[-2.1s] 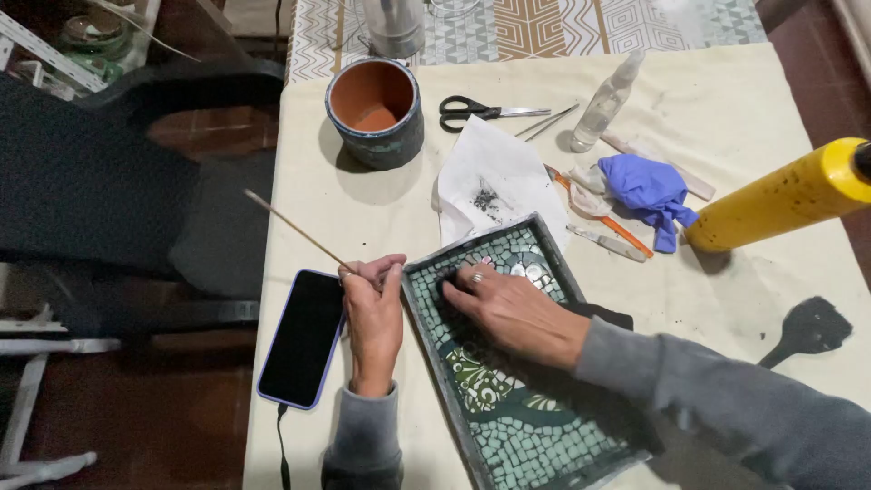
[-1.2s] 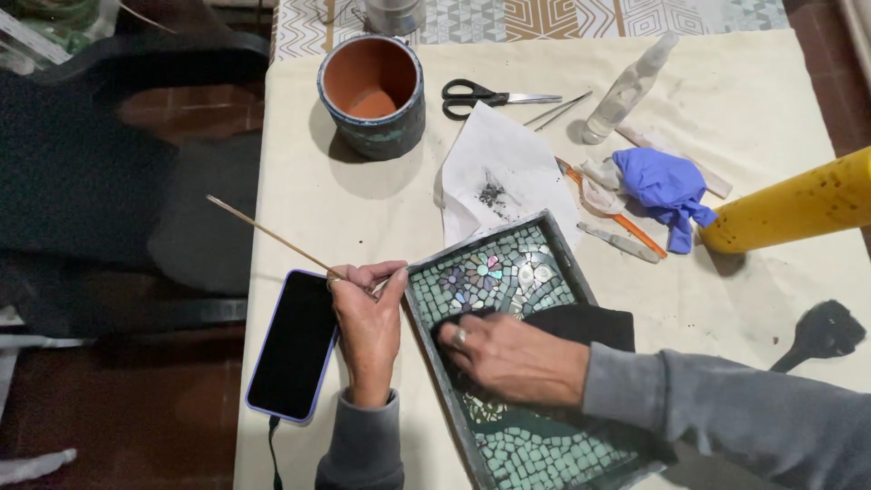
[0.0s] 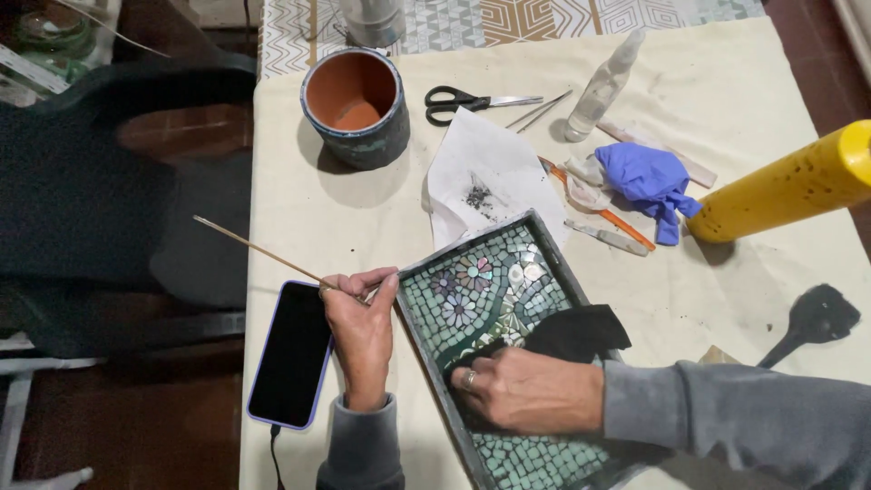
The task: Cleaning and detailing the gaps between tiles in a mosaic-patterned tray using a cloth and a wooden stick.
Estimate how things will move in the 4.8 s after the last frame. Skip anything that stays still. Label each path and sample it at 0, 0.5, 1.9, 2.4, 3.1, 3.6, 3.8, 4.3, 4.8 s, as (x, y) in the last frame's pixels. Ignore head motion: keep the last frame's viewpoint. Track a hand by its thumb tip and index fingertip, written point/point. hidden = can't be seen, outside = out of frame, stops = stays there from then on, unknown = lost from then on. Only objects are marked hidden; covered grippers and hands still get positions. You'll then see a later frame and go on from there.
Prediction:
black cloth: (565, 340) (557, 383) (548, 382) stops
small metal nail file: (607, 237) (607, 237) (590, 234) (589, 221) (558, 230) (450, 306) (450, 315) stops
right hand: (473, 402)/(483, 394) (430, 336)/(447, 335) (607, 270)/(598, 236) (595, 242)/(600, 230) (554, 269)/(541, 222) (454, 322)/(441, 315) (456, 328)/(445, 328) stops

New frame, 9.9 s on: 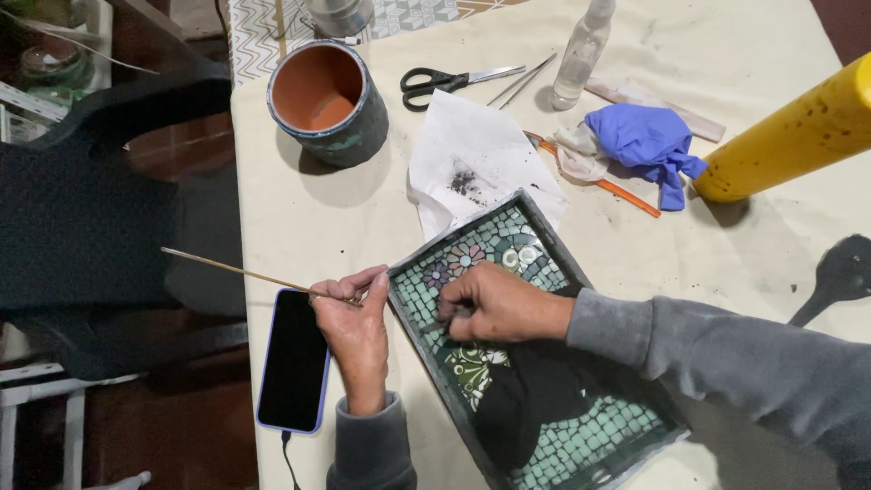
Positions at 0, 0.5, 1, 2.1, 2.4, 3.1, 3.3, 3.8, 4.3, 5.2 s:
right hand: (457, 324)/(448, 330) (456, 317)/(449, 321) (454, 322)/(446, 324) (456, 318)/(446, 322) (452, 314)/(444, 314) (454, 317)/(446, 319) (455, 323)/(449, 327) (455, 316)/(447, 318) (456, 321)/(452, 324) (468, 337)/(466, 340)

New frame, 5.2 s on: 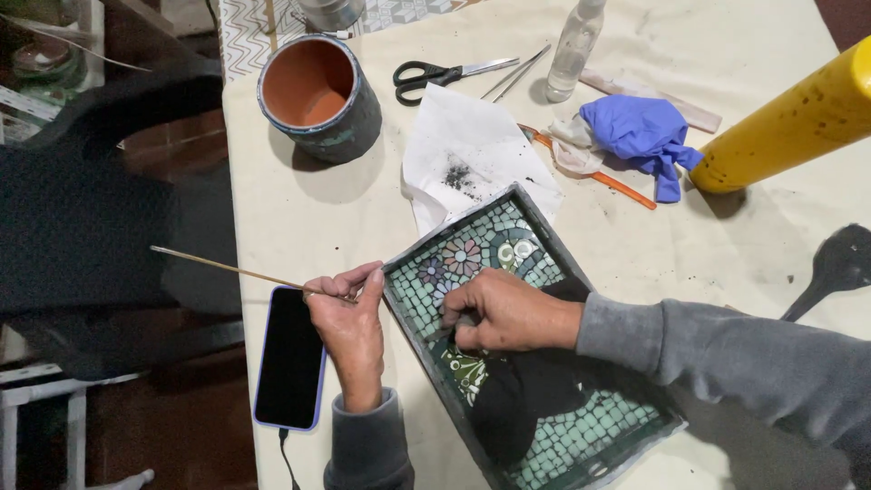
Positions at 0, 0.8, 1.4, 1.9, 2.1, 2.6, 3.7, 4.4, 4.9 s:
green mosaic tray: (525, 348) (525, 348) (525, 344) (536, 362) (549, 367) (554, 351) (551, 374) stops
long thin wooden stick: (249, 274) (249, 277) (351, 294) (393, 227) (406, 223) (390, 128) (356, 192) (340, 195) (426, 211)
small metal nail file: (450, 328) (457, 319) (610, 266) (640, 315) (650, 322) (654, 311) (487, 307) (487, 143) outside
left hand: (376, 272)/(330, 289) (375, 271)/(332, 289) (427, 339)/(393, 333) (439, 299)/(414, 276) (463, 300)/(438, 279) (438, 205)/(405, 198) (460, 249)/(424, 249) (448, 236)/(418, 241) (676, 316)/(640, 270)
right hand: (462, 335)/(459, 337) (476, 318)/(481, 328) (600, 305)/(616, 296) (624, 354)/(642, 359) (639, 358)/(657, 365) (641, 344)/(658, 352) (503, 326)/(490, 320) (512, 169)/(495, 176) outside

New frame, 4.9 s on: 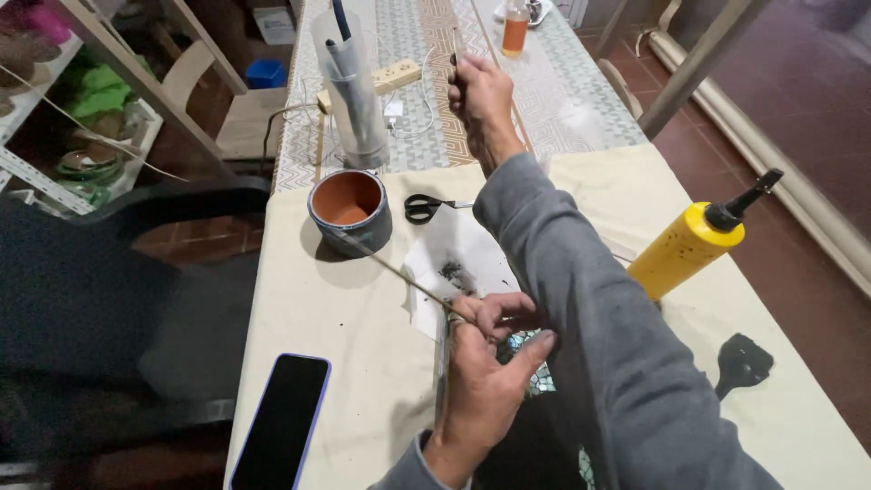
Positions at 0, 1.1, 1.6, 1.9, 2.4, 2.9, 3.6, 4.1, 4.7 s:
long thin wooden stick: (406, 278) (305, 343) (326, 335) stops
small metal nail file: (455, 57) (441, 259) (440, 403) (442, 412) (436, 406) (437, 412) (441, 423) (441, 419) (448, 418)
left hand: (549, 344)/(528, 316) (406, 408)/(393, 392) (399, 370)/(381, 377) (408, 380)/(398, 387) stops
right hand: (460, 61)/(455, 56) (444, 276)/(439, 268) (454, 409)/(448, 406) (453, 416)/(450, 417) (444, 415)/(448, 424) (449, 417)/(454, 424) (451, 425)/(459, 433) (454, 424)/(459, 430) (460, 423)/(463, 427)

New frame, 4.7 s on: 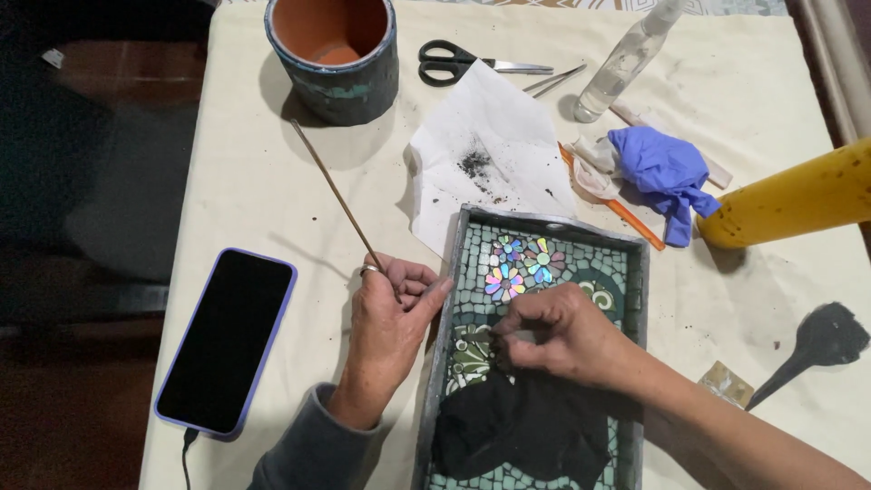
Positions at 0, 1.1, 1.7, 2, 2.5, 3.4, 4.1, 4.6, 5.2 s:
small metal nail file: (490, 336) (483, 323) (479, 343) (478, 344) (479, 350) (474, 364) (473, 359) (477, 363) (470, 366)
right hand: (505, 344)/(508, 351) (499, 335)/(500, 342) (490, 349)/(499, 357) (490, 347)/(499, 358) (487, 352)/(493, 359) (488, 374)/(488, 374) (487, 370)/(498, 373) (493, 378)/(501, 379) (490, 382)/(491, 381)

